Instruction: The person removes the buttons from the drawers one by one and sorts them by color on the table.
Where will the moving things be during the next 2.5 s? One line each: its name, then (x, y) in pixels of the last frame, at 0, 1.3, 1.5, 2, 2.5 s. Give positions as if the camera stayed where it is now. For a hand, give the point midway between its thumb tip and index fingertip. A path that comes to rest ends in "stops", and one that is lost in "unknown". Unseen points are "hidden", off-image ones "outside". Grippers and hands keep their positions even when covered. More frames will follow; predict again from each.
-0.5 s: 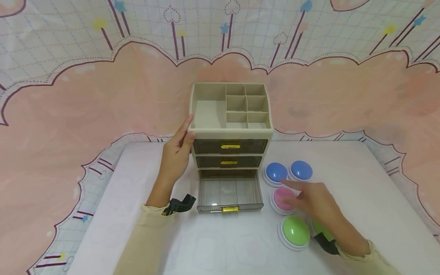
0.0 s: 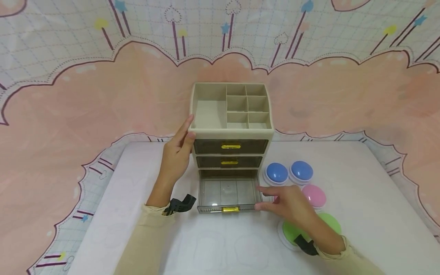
clear gray plastic drawer with gold handle: (230, 194) (229, 185) (229, 185) (228, 184) (228, 178)
right hand: (250, 199) (244, 185) (242, 185) (223, 194) (223, 185)

